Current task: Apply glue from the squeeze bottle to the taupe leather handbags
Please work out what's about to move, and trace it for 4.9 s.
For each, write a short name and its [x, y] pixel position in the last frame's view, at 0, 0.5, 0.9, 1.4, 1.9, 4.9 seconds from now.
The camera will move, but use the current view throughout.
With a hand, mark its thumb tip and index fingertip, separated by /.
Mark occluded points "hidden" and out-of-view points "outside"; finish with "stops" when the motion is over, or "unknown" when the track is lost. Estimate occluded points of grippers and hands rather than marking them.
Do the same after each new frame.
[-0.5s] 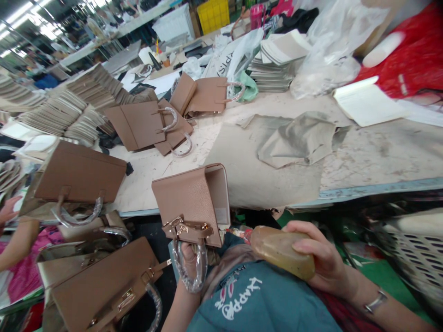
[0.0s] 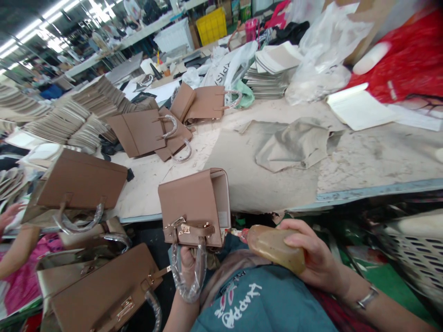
amber glue squeeze bottle with red cap: [275, 247] [272, 239] [277, 247] [276, 219] [272, 200] [276, 197]
right hand: [283, 256]/[287, 244] [283, 246]/[283, 235] [288, 252]/[286, 242] [278, 231]/[283, 212] [273, 207]/[281, 193] [279, 196]/[283, 188]

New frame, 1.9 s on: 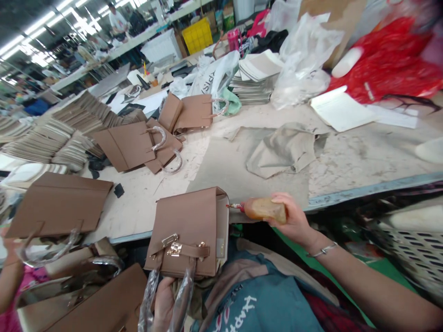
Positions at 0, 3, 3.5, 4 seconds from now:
taupe leather handbag with gold clasp: [188, 234] [184, 235] [188, 228] [191, 221]
amber glue squeeze bottle with red cap: [264, 210] [269, 205] [244, 247] [224, 250]
left hand: [180, 266]/[185, 271] [173, 272]/[172, 276] unknown
right hand: [265, 218]/[272, 203] [271, 205]/[275, 194] [259, 231]/[232, 232] [234, 237]/[214, 243]

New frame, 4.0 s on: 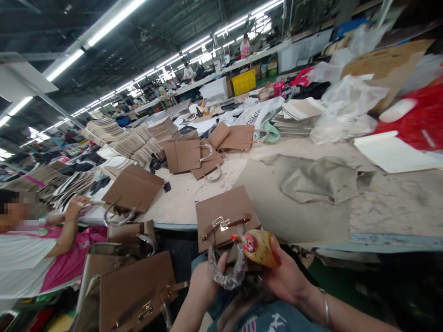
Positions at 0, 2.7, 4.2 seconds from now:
taupe leather handbag with gold clasp: [227, 221] hidden [241, 210]
amber glue squeeze bottle with red cap: [259, 248] [259, 263] [327, 221]
right hand: [270, 238]/[250, 241] [271, 247]/[250, 254] [329, 231]/[338, 212]

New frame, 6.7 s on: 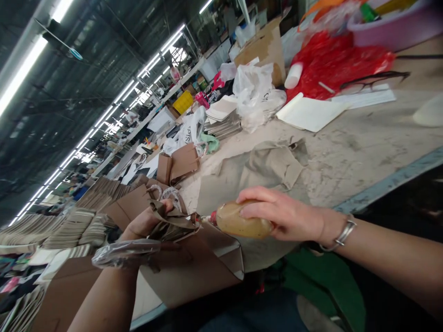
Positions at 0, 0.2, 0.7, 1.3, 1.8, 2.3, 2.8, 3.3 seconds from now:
amber glue squeeze bottle with red cap: [241, 221] [239, 220] [242, 223] [248, 228] [251, 234] [249, 224] [244, 217] [255, 230]
right hand: [264, 218]/[244, 220] [262, 218]/[240, 219] [263, 219]/[244, 224] [265, 224]/[247, 229] [268, 229]/[250, 236] [266, 222]/[246, 222] [261, 216]/[242, 212] [268, 226]/[249, 226]

